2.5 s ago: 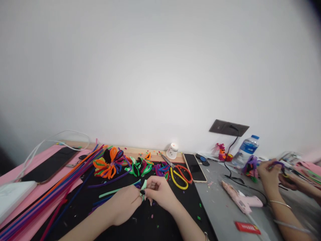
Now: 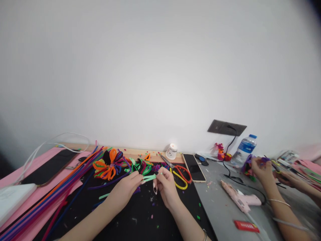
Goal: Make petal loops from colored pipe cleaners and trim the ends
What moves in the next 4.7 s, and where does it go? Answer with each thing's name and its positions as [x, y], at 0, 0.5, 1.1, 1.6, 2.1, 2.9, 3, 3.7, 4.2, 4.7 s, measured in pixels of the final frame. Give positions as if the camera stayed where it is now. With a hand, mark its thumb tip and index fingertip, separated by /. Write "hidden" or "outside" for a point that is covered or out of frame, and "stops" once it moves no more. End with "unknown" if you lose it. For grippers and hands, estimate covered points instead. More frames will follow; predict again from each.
bunch of green and red pipe cleaners: [146, 179] [148, 179] [147, 177] [147, 177] [147, 177] [146, 175] [145, 175] [144, 175] [144, 176] [146, 186]
left hand: [141, 180]/[144, 186] [142, 181]/[144, 187] [142, 178]/[143, 187] [143, 179]/[144, 188] [142, 179]/[146, 186] [143, 176]/[144, 184] [143, 176]/[145, 184] [143, 176]/[143, 185] [144, 176]/[142, 186] [145, 188]/[139, 197]
right hand: [157, 172]/[159, 177] [158, 171]/[158, 176] [161, 170]/[155, 175] [152, 175]/[153, 179] [153, 173]/[154, 177] [154, 175]/[153, 179] [154, 175]/[153, 178] [152, 179]/[148, 182] [150, 180]/[149, 176] [146, 186]/[147, 193]

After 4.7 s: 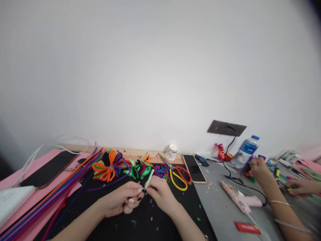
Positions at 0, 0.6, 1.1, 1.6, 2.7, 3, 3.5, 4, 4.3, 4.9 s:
bunch of green and red pipe cleaners: [145, 187] [144, 188] [146, 186] [146, 189] [146, 188] [145, 188] [147, 189] [147, 190] [143, 180] [143, 178]
left hand: [144, 190]/[138, 199] [144, 192]/[139, 200] [147, 188]/[145, 196] [144, 189]/[139, 203] [147, 188]/[146, 198] [148, 188]/[147, 199] [148, 190]/[146, 201] [147, 191]/[144, 206] [146, 181]/[149, 186] [145, 180]/[147, 176]
right hand: [145, 188]/[146, 195] [144, 189]/[148, 197] [147, 184]/[150, 194] [148, 186]/[151, 194] [148, 190]/[146, 183] [148, 186]/[147, 187] [149, 186]/[151, 194] [150, 189]/[151, 194] [154, 176]/[155, 173] [144, 191]/[145, 188]

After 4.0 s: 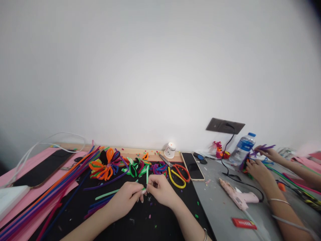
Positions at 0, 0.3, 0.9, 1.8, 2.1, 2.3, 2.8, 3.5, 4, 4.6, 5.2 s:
bunch of green and red pipe cleaners: [145, 188] [141, 178] [142, 176] [141, 177] [140, 177] [141, 177] [141, 178] [139, 179] [139, 179] [138, 179] [141, 178]
left hand: [146, 189]/[143, 204] [145, 179]/[147, 184] [144, 179]/[146, 174] [144, 178]/[144, 178] [143, 178]/[140, 174] [144, 180]/[141, 176] [144, 181]/[140, 177] [144, 181]/[142, 181] [144, 178]/[141, 183] [142, 176]/[139, 183] [142, 179]/[146, 172]
right hand: [148, 187]/[150, 192] [152, 174]/[154, 171] [143, 189]/[144, 187] [148, 186]/[146, 185] [147, 183]/[146, 182] [143, 186]/[146, 185] [144, 188]/[144, 188] [146, 190]/[145, 190] [146, 191]/[145, 192] [145, 181]/[146, 180] [148, 176]/[149, 178]

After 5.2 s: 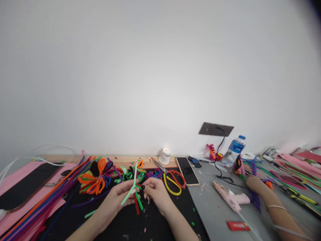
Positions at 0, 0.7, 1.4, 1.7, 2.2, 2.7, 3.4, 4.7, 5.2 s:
bunch of green and red pipe cleaners: [134, 189] [133, 195] [132, 194] [133, 193] [129, 186] [130, 182] [136, 189] [136, 188] [136, 186]
left hand: [136, 190]/[140, 181] [137, 188]/[136, 192] [137, 189]/[132, 196] [138, 190]/[133, 196] [131, 181]/[128, 185] [131, 181]/[128, 184] [137, 187]/[133, 191] [135, 185]/[132, 187] [137, 188]/[136, 191]
right hand: [142, 186]/[143, 188] [141, 187]/[143, 189] [145, 181]/[146, 188] [147, 184]/[147, 195] [140, 192]/[142, 200] [142, 194]/[140, 199] [150, 181]/[152, 187] [149, 177]/[147, 185] [142, 185]/[143, 185]

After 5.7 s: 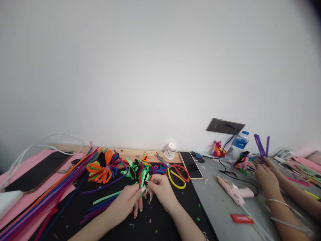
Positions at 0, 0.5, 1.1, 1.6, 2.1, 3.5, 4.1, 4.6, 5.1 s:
bunch of green and red pipe cleaners: [143, 181] [145, 189] [145, 189] [144, 191] [145, 183] [145, 186] [144, 187] [142, 181] [143, 183]
left hand: [146, 188]/[145, 198] [147, 195]/[141, 209] [146, 192]/[140, 203] [148, 192]/[143, 205] [142, 181]/[140, 194] [142, 184]/[148, 181] [141, 184]/[147, 182] [140, 179]/[143, 175] [143, 183]/[146, 181]
right hand: [146, 181]/[147, 188] [144, 186]/[145, 189] [148, 179]/[152, 184] [144, 184]/[149, 189] [153, 173]/[156, 179] [153, 173]/[155, 178] [152, 174]/[153, 179] [145, 181]/[149, 183] [150, 176]/[151, 179]

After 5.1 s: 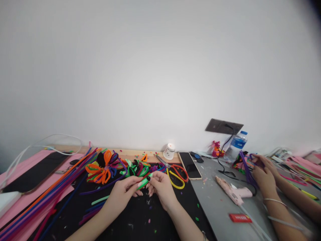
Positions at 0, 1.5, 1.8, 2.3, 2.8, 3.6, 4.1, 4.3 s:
bunch of green and red pipe cleaners: [142, 183] [142, 191] [141, 192] [141, 191] stops
left hand: [142, 183]/[145, 182] [144, 192]/[140, 202] [144, 193]/[139, 206] [144, 191]/[141, 206] [144, 190]/[140, 205] [141, 193]/[140, 200] [142, 193]/[140, 202] [144, 191]/[140, 204]
right hand: [148, 177]/[150, 179] [145, 187]/[145, 190] [144, 189]/[144, 191] [145, 190]/[144, 190] [143, 187]/[146, 188] [146, 186]/[149, 194] stops

